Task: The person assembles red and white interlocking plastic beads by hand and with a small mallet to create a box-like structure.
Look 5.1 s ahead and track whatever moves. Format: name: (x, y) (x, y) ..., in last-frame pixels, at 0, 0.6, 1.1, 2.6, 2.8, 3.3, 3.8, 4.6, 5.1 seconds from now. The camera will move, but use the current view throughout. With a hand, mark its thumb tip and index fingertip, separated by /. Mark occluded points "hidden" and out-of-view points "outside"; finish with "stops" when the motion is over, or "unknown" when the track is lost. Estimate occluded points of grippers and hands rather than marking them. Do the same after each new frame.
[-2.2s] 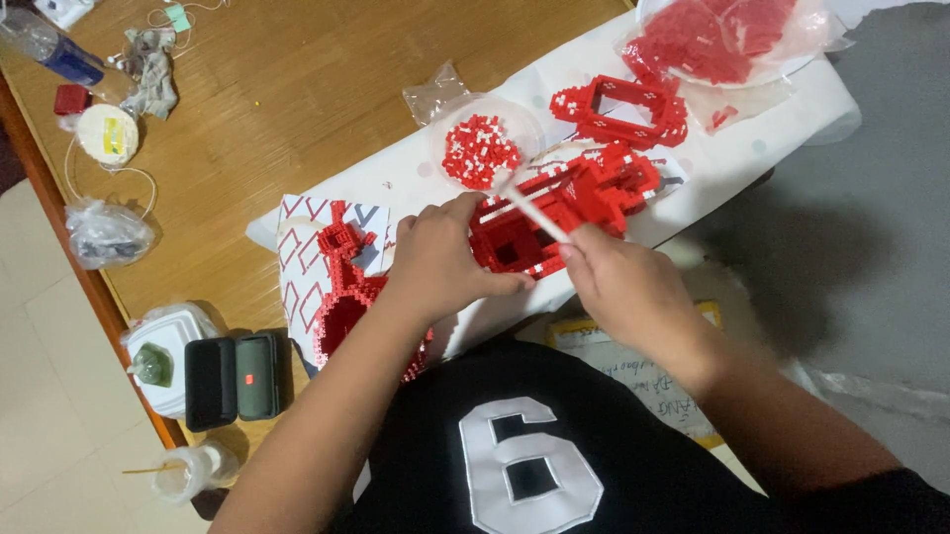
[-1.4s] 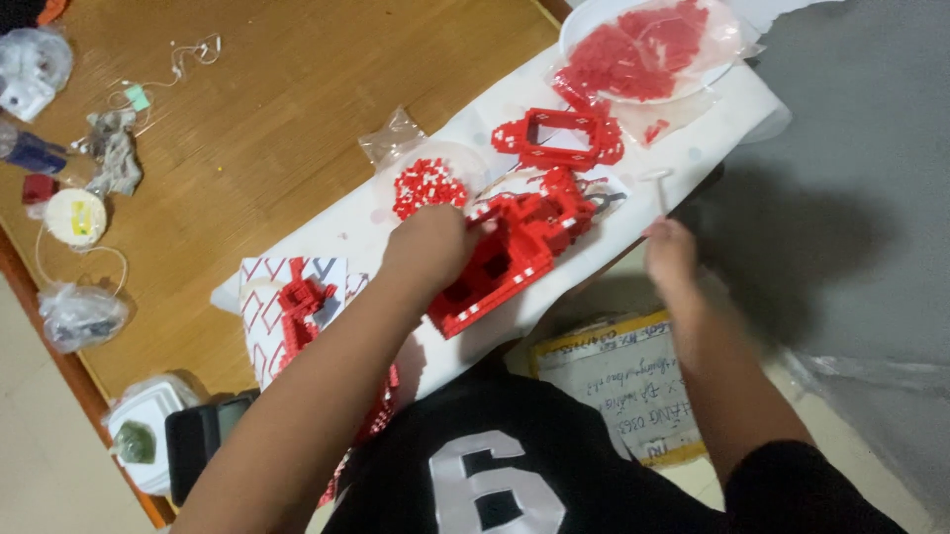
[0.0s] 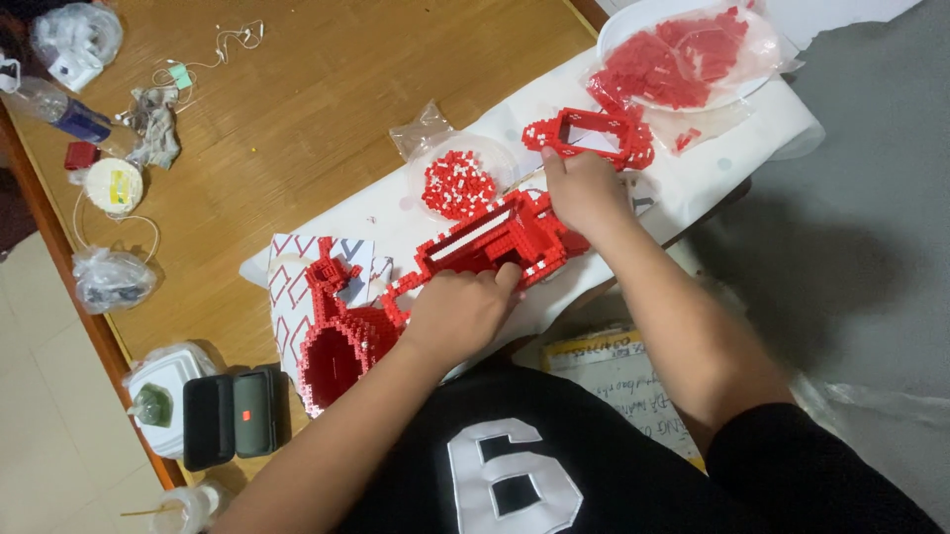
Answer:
red and white brick figure body with legs: (490, 252) (490, 263) (494, 265) (488, 262) (492, 263) (497, 255) (513, 251) (477, 299) (469, 303)
left hand: (511, 300)/(500, 283) (385, 263)/(412, 292) (374, 270)/(390, 282) (375, 251)/(398, 273) (391, 250)/(402, 285) (479, 287)/(425, 225) (506, 310)/(471, 216) (471, 285)/(448, 270) (403, 276)/(408, 274)
right hand: (542, 152)/(548, 185) (547, 143)/(561, 184) (604, 202)/(582, 228) (577, 164)/(575, 206) (562, 179)/(568, 220) (659, 163)/(664, 180) (586, 282)/(571, 297) (464, 371)/(526, 288) (520, 380)/(560, 329)

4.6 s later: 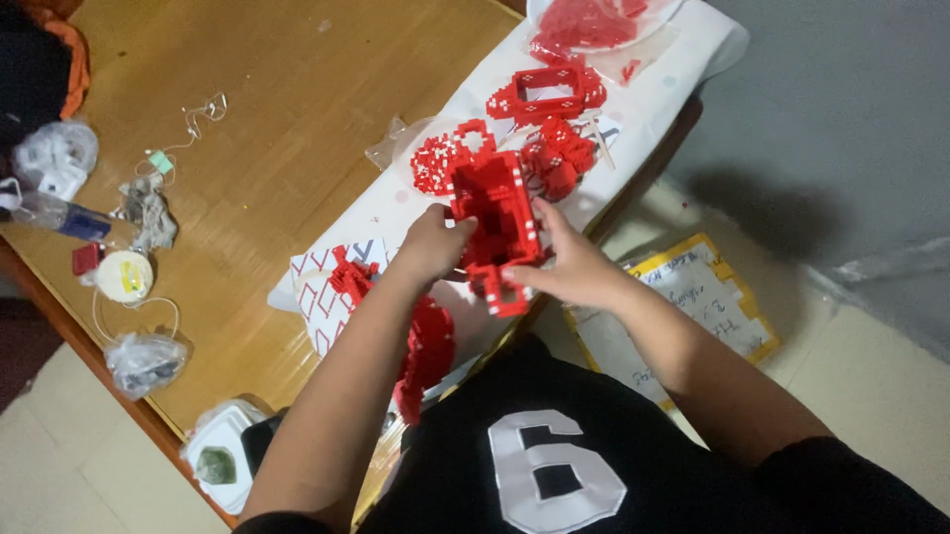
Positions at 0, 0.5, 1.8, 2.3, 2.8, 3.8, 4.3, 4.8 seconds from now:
red and white brick figure body with legs: (494, 215) (487, 232) (511, 198) (515, 196) (508, 194) (482, 194) (492, 187) (493, 180)
left hand: (485, 216)/(459, 218) (423, 224)/(424, 236) (483, 220)/(456, 189) (488, 212)/(453, 191) (484, 206)/(451, 192) (475, 233)/(466, 218) (486, 245)/(472, 257) (461, 212)/(479, 213)
right hand: (502, 285)/(533, 206) (553, 304)/(575, 247) (546, 218)/(540, 183) (553, 205)/(537, 184) (545, 202)/(529, 177) (525, 241)/(523, 218) (560, 231)/(565, 190) (607, 167)/(620, 170)

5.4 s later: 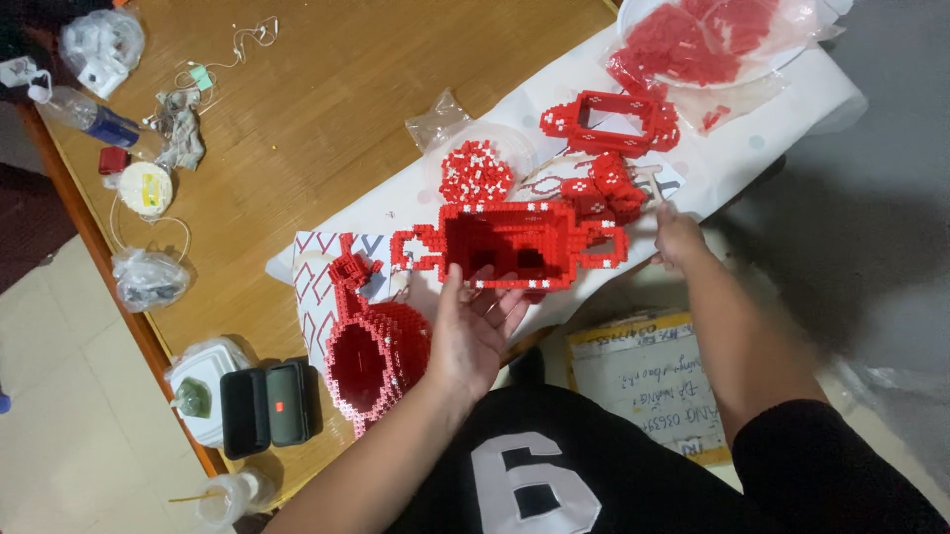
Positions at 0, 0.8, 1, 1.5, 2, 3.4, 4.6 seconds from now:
small white mallet: (658, 194) (569, 310) (560, 304) (527, 296) (758, 197) (672, 168) hidden
red and white brick figure body with legs: (508, 246) (506, 241) (504, 239) (505, 239) (508, 249) (515, 236) (502, 327)
red brick rectangular shoulder frame: (610, 122) (610, 122) (610, 122) (610, 122) (610, 122) (625, 89) (494, 237)
left hand: (447, 267)/(486, 269) (441, 267)/(491, 265) (442, 266)/(492, 264) (443, 266)/(493, 264) (450, 300)/(491, 322) (501, 293)/(472, 189) (434, 288)/(431, 205)
right hand: (668, 207)/(658, 228) (608, 351)/(600, 343) (590, 354)/(585, 352) (562, 343)/(558, 338) (744, 235)/(724, 242) (660, 117)/(659, 106) (538, 266)/(543, 245)

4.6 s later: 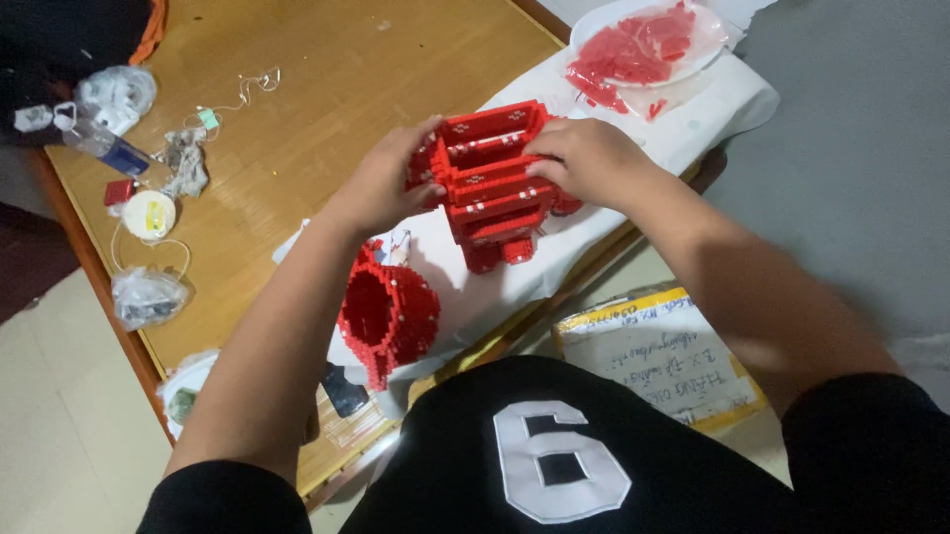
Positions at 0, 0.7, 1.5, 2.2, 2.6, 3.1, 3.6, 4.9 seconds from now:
red brick rectangular shoulder frame: (488, 148) (493, 161) (496, 161) (494, 161) (500, 160) (512, 153) (520, 152) (491, 158)
left hand: (440, 198)/(438, 120) (440, 202)/(436, 128) (443, 202)/(437, 125) (452, 209)/(461, 154) (470, 220)/(459, 99) (481, 216)/(478, 120) (512, 196)/(512, 116) (418, 156)/(423, 179)
right hand: (526, 171)/(528, 159) (539, 192)/(522, 114) (540, 187)/(518, 105) (540, 190)/(518, 113) (540, 190)/(517, 110) (630, 139)/(609, 154) (573, 91)/(578, 132) (540, 126)/(554, 136)

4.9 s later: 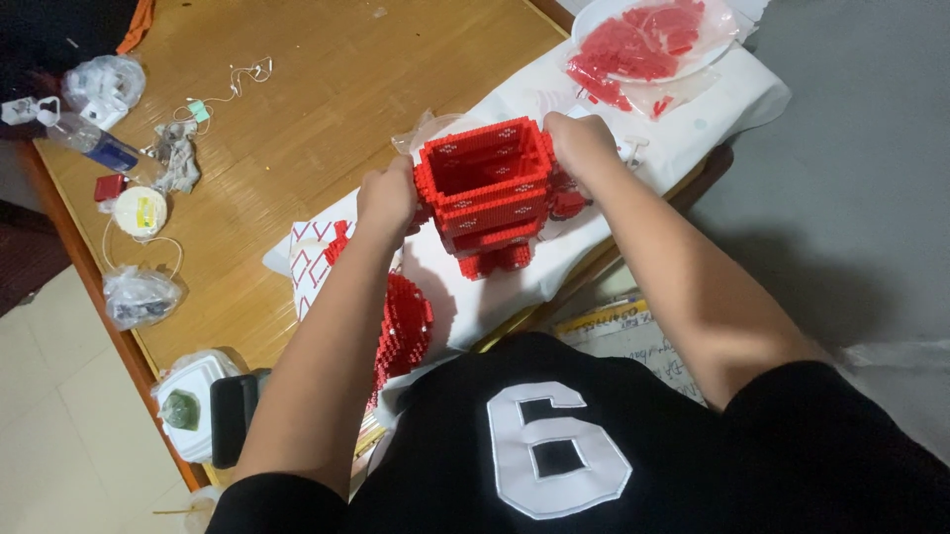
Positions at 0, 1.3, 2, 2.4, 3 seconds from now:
red and white brick figure body with legs: (491, 227) (501, 230) (478, 203) (478, 201) (466, 201)
red brick rectangular shoulder frame: (484, 168) (496, 164) (456, 105) (454, 100) (442, 109)
left hand: (408, 163)/(415, 186) (492, 206)/(497, 124) (431, 86)/(446, 69) (427, 86)/(444, 65) (421, 97)/(431, 73)
right hand: (537, 134)/(552, 142) (509, 252)/(516, 199) (505, 193)/(493, 163) (504, 187)/(495, 163) (490, 192)/(485, 160)

